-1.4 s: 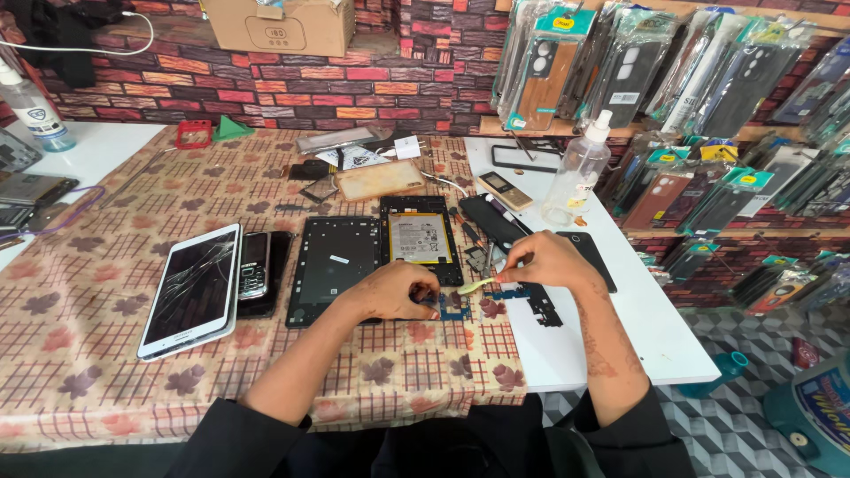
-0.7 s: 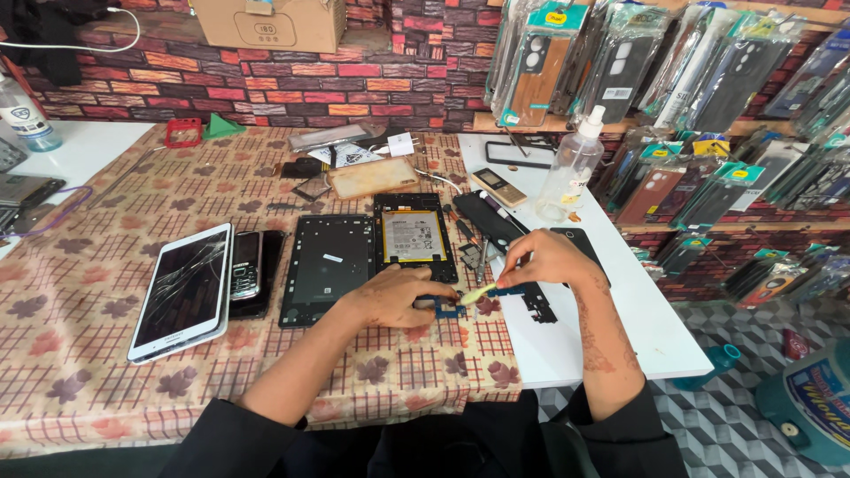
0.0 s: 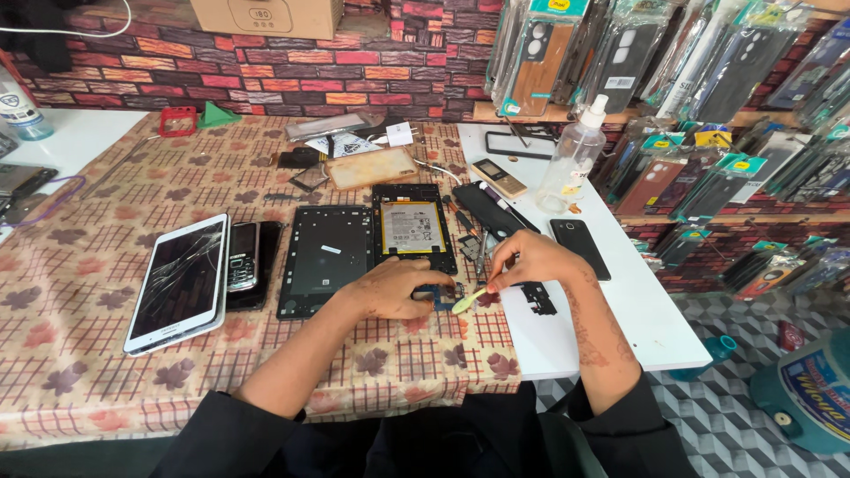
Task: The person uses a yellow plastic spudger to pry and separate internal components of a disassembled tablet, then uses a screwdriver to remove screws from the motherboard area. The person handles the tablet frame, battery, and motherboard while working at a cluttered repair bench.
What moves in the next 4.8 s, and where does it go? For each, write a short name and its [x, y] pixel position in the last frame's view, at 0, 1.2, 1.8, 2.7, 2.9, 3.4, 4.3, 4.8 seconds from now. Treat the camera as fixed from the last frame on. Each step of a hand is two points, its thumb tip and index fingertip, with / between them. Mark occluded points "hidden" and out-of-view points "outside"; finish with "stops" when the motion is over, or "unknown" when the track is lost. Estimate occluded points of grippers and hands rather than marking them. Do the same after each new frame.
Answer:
yellow toothbrush: [486, 288] [466, 269] [450, 271] [439, 268] [445, 269] [421, 274] [445, 273] [417, 284]
left hand: [427, 312]/[450, 285] [410, 315]/[427, 277] [399, 316]/[420, 260] [397, 314]/[406, 271] [383, 316]/[402, 270] [385, 316]/[403, 259] [387, 297]/[398, 271] [380, 285]/[398, 272]
right hand: [492, 294]/[495, 285] [471, 275]/[479, 266] [454, 278]/[463, 267] [443, 273]/[449, 264] [449, 274]/[458, 265] [426, 278]/[426, 273] [465, 273]/[451, 267] [432, 284]/[420, 279]

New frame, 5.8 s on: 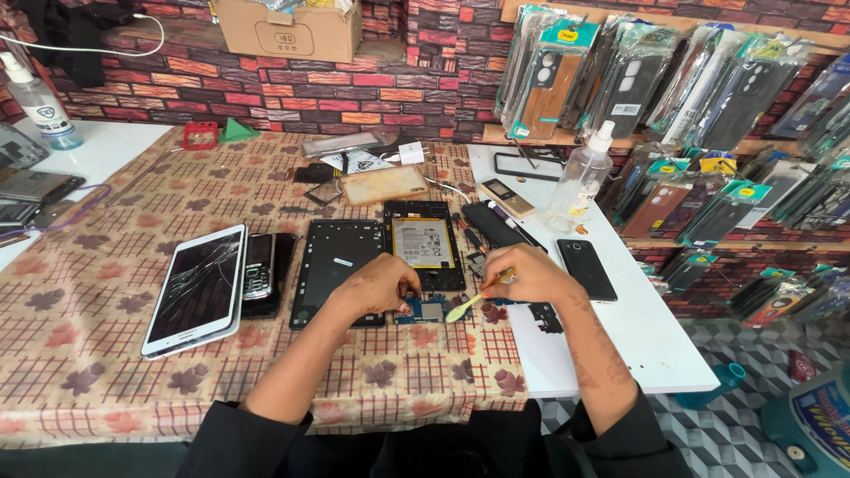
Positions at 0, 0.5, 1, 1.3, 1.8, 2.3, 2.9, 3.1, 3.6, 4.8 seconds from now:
yellow toothbrush: [481, 295] [457, 284] [504, 216] [516, 231] [496, 245] [498, 252] [481, 287] [480, 272] [473, 305] [464, 299]
blue motherboard: [434, 309] [435, 310] [444, 310] [447, 316] [474, 322] [514, 321] [517, 313] stops
small circuit board with metal shields: hidden hidden [480, 262] [480, 262] [480, 262] [480, 262] [452, 301] [443, 322] stops
left hand: [405, 314]/[417, 290] [405, 313]/[417, 292] [424, 331]/[421, 306] [424, 339]/[422, 311] [445, 342]/[454, 313] [483, 330]/[485, 322] [424, 264]/[419, 257] [411, 284]/[405, 266] [424, 348]/[432, 299] [423, 343]/[440, 290]
right hand: [485, 298]/[487, 288] [465, 291]/[467, 283] [507, 223]/[504, 229] [498, 243]/[517, 244] [489, 269]/[499, 254] [508, 274]/[504, 264] [480, 311]/[469, 299] [475, 300]/[467, 290] [477, 305]/[471, 294] [468, 302]/[464, 292]

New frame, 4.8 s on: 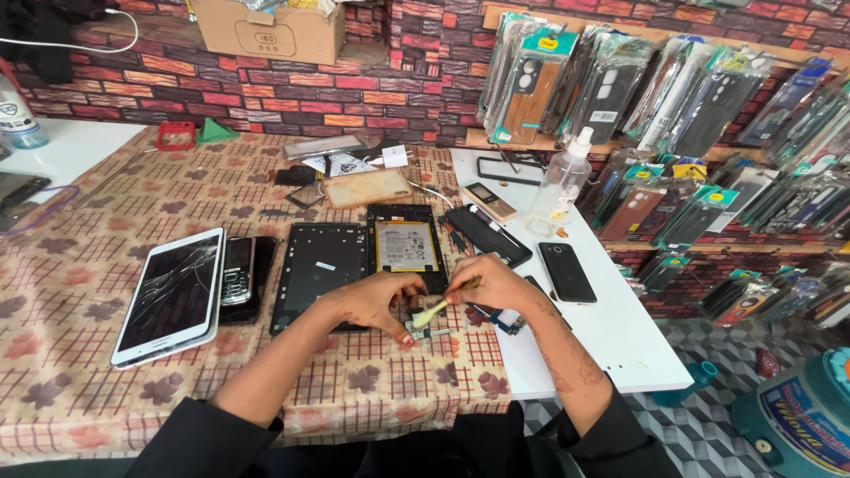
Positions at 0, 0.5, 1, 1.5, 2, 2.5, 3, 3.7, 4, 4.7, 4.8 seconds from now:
yellow toothbrush: [446, 301] [448, 301] [485, 277] [475, 282] [433, 293] [420, 300] [437, 295] [443, 302] [474, 239] [448, 284] [449, 287]
small circuit board with metal shields: [422, 327] [422, 328] [419, 313] [408, 319] [406, 320] [405, 320] [406, 322] [407, 319] [422, 330] stops
left hand: [406, 346]/[423, 293] [408, 345]/[422, 290] [409, 330]/[424, 298] [399, 333]/[402, 297] [395, 335]/[393, 307] [413, 281]/[401, 303] [403, 314]/[403, 312] [391, 331]/[410, 304] [419, 345]/[433, 324] [397, 291]/[402, 275] [401, 291]/[408, 274]
right hand: [450, 304]/[446, 295] [453, 301]/[449, 294] [493, 275]/[491, 267] [479, 282]/[478, 271] [438, 296]/[439, 287] [428, 303]/[428, 297] [443, 298]/[441, 289] [449, 302]/[446, 294] [482, 231]/[478, 248] [452, 313]/[451, 301] [453, 313]/[451, 303]

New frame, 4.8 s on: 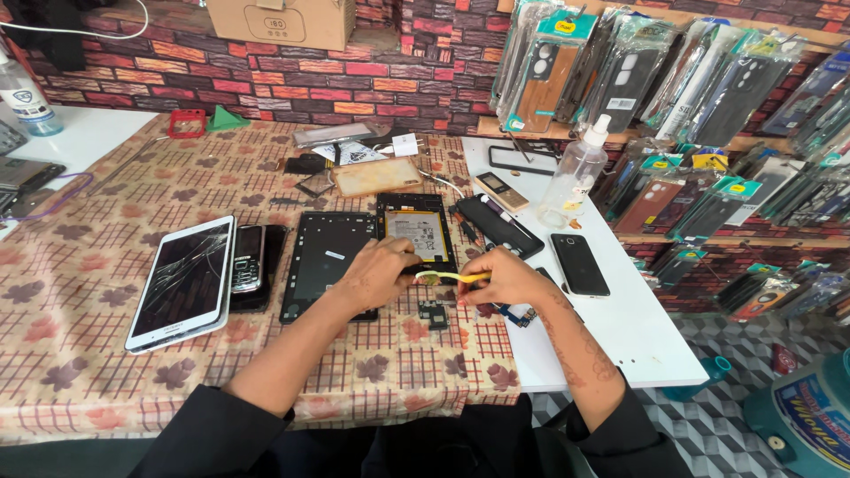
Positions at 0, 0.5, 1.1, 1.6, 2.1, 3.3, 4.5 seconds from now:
yellow toothbrush: [460, 278] [492, 236] [507, 226] [476, 244] [465, 248] [477, 239] [442, 280]
small circuit board with metal shields: [433, 315] [444, 279] [472, 285] stops
open tablet frame with battery: [414, 235] [414, 236] [416, 234] [416, 237] [414, 238] [417, 285] [420, 297]
left hand: [411, 281]/[418, 265] [415, 284]/[414, 276] [414, 294]/[416, 283] [414, 306]/[401, 304] [422, 283]/[423, 272] [349, 243]/[356, 235] [362, 235]/[359, 212]
right hand: [464, 304]/[462, 294] [483, 269]/[486, 254] [491, 244]/[508, 246] [466, 256]/[483, 250] [456, 259]/[468, 246] [453, 254]/[457, 250] [438, 320]/[433, 257]

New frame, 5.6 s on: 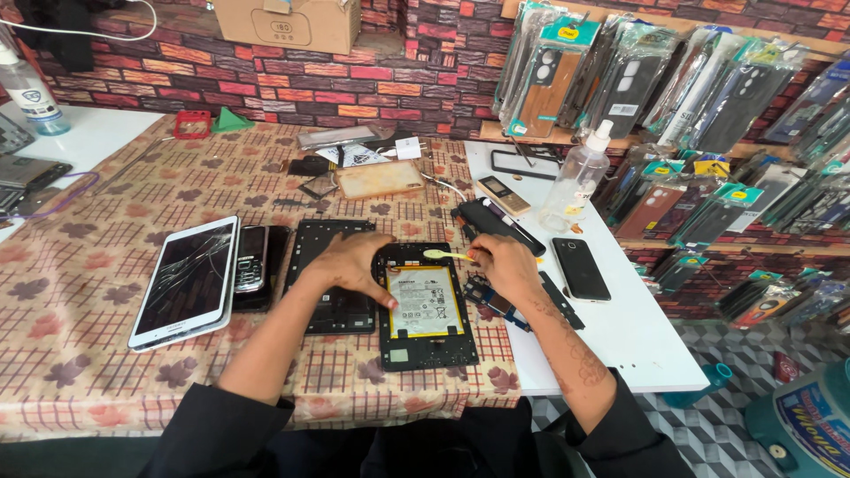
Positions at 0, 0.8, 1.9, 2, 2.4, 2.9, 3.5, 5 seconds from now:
yellow toothbrush: [465, 256] [456, 256] [463, 242] [466, 240] [463, 258] [426, 253] [420, 236] [427, 242]
left hand: [389, 310]/[390, 244] [394, 308]/[401, 252] [406, 302]/[417, 228] [407, 302]/[418, 232] [418, 307]/[425, 260] [452, 353]/[425, 276] [455, 353]/[426, 276] [445, 363]/[428, 279]
right hand: [471, 252]/[474, 249] [463, 255]/[466, 255] [468, 247]/[475, 244] [469, 245]/[477, 241] [463, 263]/[469, 256] [427, 257]/[429, 249] [420, 239]/[424, 231] [428, 249]/[430, 243]

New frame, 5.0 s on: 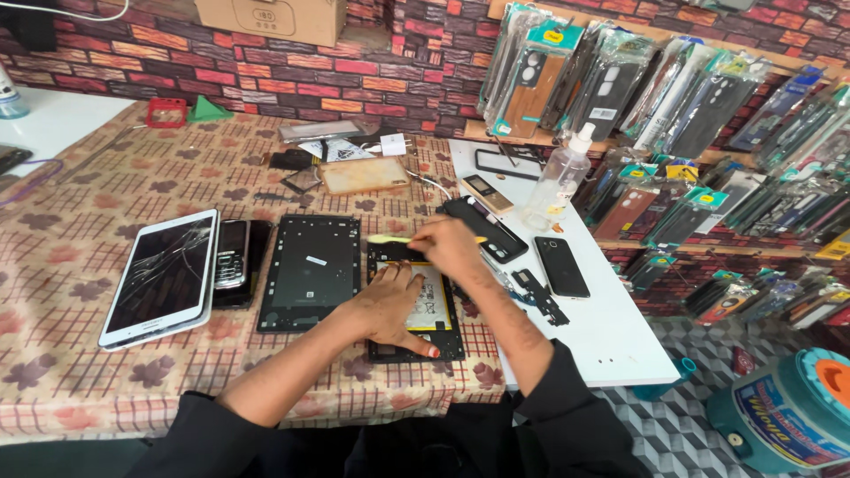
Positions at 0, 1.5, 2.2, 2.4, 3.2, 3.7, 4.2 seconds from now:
yellow toothbrush: [412, 240] [419, 244] [416, 252] [445, 248] [420, 247] [427, 242] [439, 240]
right hand: [413, 247]/[415, 241] [418, 246]/[421, 239] [418, 256]/[419, 249] [446, 253]/[446, 244] [424, 253]/[424, 244] [430, 247]/[431, 239] [441, 245]/[443, 235]

